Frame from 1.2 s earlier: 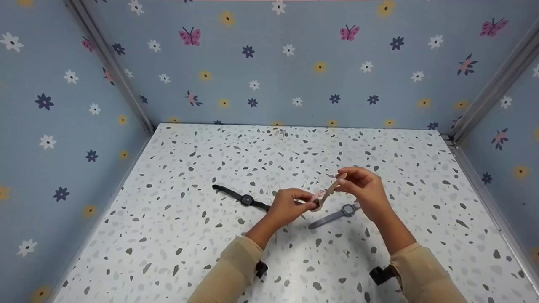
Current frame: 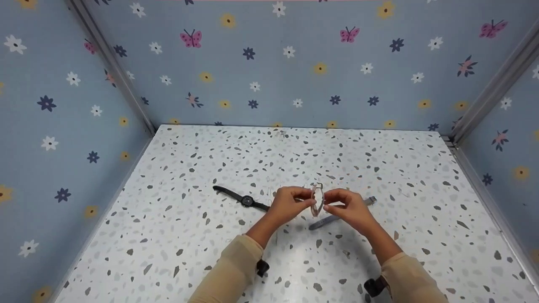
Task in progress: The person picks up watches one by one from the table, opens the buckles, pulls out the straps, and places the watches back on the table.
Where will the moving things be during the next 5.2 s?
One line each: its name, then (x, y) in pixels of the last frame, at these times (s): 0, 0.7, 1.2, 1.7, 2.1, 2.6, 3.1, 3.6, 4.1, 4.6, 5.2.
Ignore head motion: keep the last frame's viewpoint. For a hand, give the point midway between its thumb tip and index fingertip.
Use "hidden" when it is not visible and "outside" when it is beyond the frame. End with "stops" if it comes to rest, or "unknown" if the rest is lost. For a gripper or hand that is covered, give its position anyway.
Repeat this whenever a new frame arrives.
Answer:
pink wristwatch: (317, 207) (317, 202) (321, 202) (321, 201) (320, 200) (320, 198) stops
left hand: (310, 194) (308, 186) (310, 191) (309, 190) (308, 188) (307, 186) (306, 186) (306, 186) (304, 186) (302, 186) (302, 182)
right hand: (317, 197) (315, 197) (319, 191) (319, 190) (321, 189) (321, 189) (321, 189) (323, 189) (323, 188) (326, 184) (322, 188)

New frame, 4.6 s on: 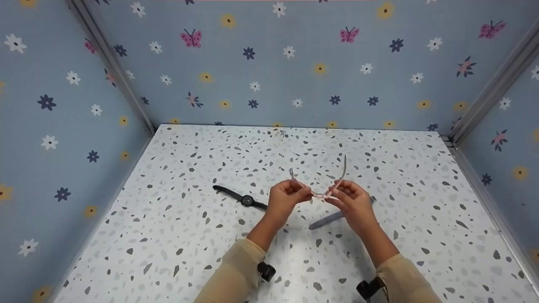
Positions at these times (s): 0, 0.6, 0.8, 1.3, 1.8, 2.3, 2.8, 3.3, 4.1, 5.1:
pink wristwatch: (319, 196) (320, 195) (320, 195) (318, 195) (316, 194) (312, 194) (310, 195) (300, 191) (286, 190) hidden
left hand: (302, 185) (302, 182) (302, 181) (303, 182) (299, 180) (297, 178) (294, 179) (285, 176) (275, 172) unknown
right hand: (326, 183) (322, 187) (321, 189) (320, 193) (316, 196) (313, 199) (319, 203) (335, 199) (347, 201) unknown

